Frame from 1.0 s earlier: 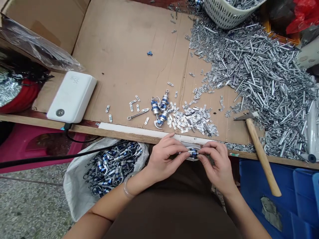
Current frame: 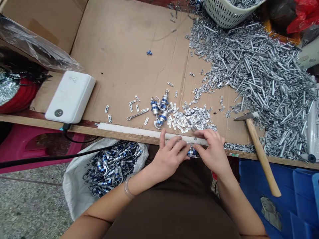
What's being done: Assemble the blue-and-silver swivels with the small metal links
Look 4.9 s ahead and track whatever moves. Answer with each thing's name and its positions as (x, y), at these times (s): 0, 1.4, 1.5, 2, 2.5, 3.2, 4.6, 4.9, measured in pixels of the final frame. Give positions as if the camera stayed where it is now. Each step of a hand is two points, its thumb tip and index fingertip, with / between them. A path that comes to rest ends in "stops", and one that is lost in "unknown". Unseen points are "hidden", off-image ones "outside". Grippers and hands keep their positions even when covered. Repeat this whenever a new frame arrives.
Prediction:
wooden-handled hammer: (259, 147) (259, 147) (259, 147) (231, 172) (238, 169) (262, 142) stops
blue-and-silver swivel: (161, 118) (161, 118) (161, 118) (161, 118) (161, 118) (163, 117) (192, 156) (193, 155)
left hand: (189, 155)/(190, 147) (189, 155)/(188, 154) (190, 155)/(188, 154) (189, 155)/(188, 153) (189, 155)/(190, 153) (170, 120)/(164, 113) (187, 159)/(194, 153) (190, 158)/(191, 156)
right hand: (196, 143)/(195, 137) (202, 143)/(207, 137) (226, 130)/(241, 125) (211, 161)/(208, 147) (218, 148)/(215, 145) (246, 119)/(253, 109) (198, 160)/(195, 162) (201, 166)/(202, 158)

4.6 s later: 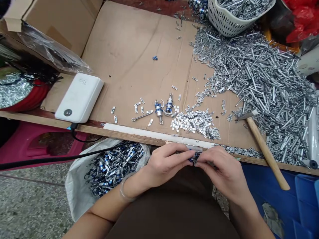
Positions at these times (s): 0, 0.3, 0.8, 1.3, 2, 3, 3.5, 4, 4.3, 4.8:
wooden-handled hammer: (262, 145) (262, 145) (262, 145) (262, 145) (262, 145) (262, 145) (255, 147) (230, 178) (252, 147) (256, 145)
left hand: (189, 161)/(197, 155) (193, 159)/(194, 157) (195, 159)/(196, 158) (190, 161)/(192, 153) (193, 159)/(192, 152) (193, 158)/(193, 154) (193, 158)/(192, 154) (194, 158)/(188, 156) (193, 157)/(192, 156) (191, 159)/(192, 156)
right hand: (200, 162)/(198, 164) (203, 168)/(204, 159) (199, 158)/(199, 153) (197, 154)/(196, 156) (201, 134)/(200, 135) (232, 130)/(249, 127) (244, 133)/(246, 126) (210, 168)/(203, 151) (243, 136)/(248, 125) (199, 131)/(200, 131)

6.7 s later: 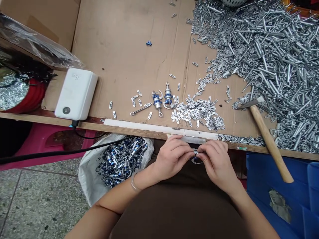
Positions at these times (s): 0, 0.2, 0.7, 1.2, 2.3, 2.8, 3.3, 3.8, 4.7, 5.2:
wooden-handled hammer: (265, 133) (265, 133) (265, 133) (265, 133) (240, 157) (236, 168) (238, 173) (264, 139) (264, 132) (264, 132)
blue-and-silver swivel: (195, 154) (196, 153) (197, 146) (196, 145) (197, 146) (197, 146) (195, 147) (197, 147) (196, 147) (197, 150)
left hand: (193, 153)/(193, 154) (193, 153)/(193, 154) (195, 148)/(196, 141) (195, 150)/(194, 146) (195, 149)/(195, 145) (195, 149)/(194, 145) (195, 149)/(192, 146) (195, 149)/(193, 146) (192, 152)/(196, 148) (195, 150)/(195, 151)
right hand: (198, 153)/(199, 154) (200, 152)/(199, 154) (203, 128)/(204, 125) (203, 142)/(194, 138) (226, 141)/(222, 130) (224, 162)/(219, 144) (216, 160)/(210, 143) (257, 127)/(264, 116) (202, 156)/(198, 155) (205, 152)/(201, 150)

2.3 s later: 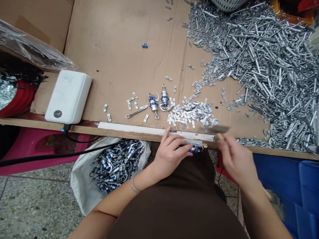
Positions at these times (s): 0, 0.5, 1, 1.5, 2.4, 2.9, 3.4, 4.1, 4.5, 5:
wooden-handled hammer: (236, 159) (232, 171) (234, 175) (259, 141) (258, 134) stops
right hand: (223, 142)/(219, 132) (221, 164)/(216, 146) (213, 162)/(207, 145) (252, 129)/(259, 118) (199, 159)/(195, 158) (202, 154)/(198, 152) (198, 144)/(198, 145) (206, 131)/(203, 129) (195, 144)/(196, 145) (239, 119)/(251, 115)

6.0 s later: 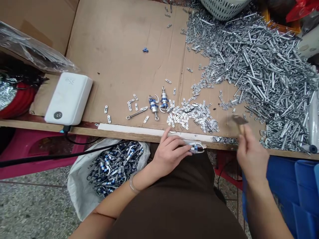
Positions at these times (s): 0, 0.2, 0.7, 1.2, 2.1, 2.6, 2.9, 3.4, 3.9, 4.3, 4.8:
wooden-handled hammer: (250, 151) (265, 143) (262, 138) stops
blue-and-silver swivel: (195, 148) (185, 152) hidden hidden hidden hidden hidden hidden hidden hidden hidden
blue-and-silver swivel: (164, 100) (164, 100) (164, 100) (196, 154) (195, 149) stops
left hand: (191, 151)/(191, 149) (179, 155)/(180, 154) (155, 166)/(159, 160) (186, 157)/(196, 148) (188, 153)/(193, 150) (188, 149)/(189, 148) (191, 152)/(193, 151) (191, 154)/(192, 146) (192, 152)/(193, 147) (192, 154)/(192, 151) (192, 152)/(191, 150)
right hand: (239, 138)/(241, 125) (251, 123)/(256, 114) (169, 110)/(175, 113) (200, 150)/(199, 155) (201, 157)/(198, 154) (199, 152)/(198, 148) (200, 152)/(198, 149) (197, 144)/(197, 147) (208, 125)/(207, 126) (195, 144)/(192, 147) (245, 117)/(253, 115)

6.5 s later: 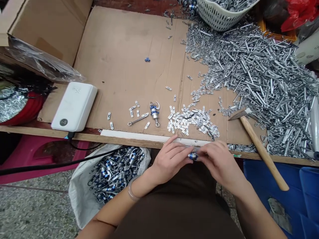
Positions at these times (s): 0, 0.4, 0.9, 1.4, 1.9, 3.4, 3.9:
wooden-handled hammer: (257, 143) (257, 143) (257, 143) (257, 143) (257, 143) (233, 180) (257, 146)
left hand: (191, 159)/(194, 150) (190, 157)/(190, 158) (193, 160)/(191, 160) (191, 157)/(193, 151) (191, 159)/(195, 157) stops
right hand: (200, 155)/(199, 156) (203, 157)/(202, 155) (202, 158)/(197, 158) (205, 141)/(207, 141) (202, 149)/(200, 149) (210, 167)/(205, 151) (240, 126)/(244, 117)

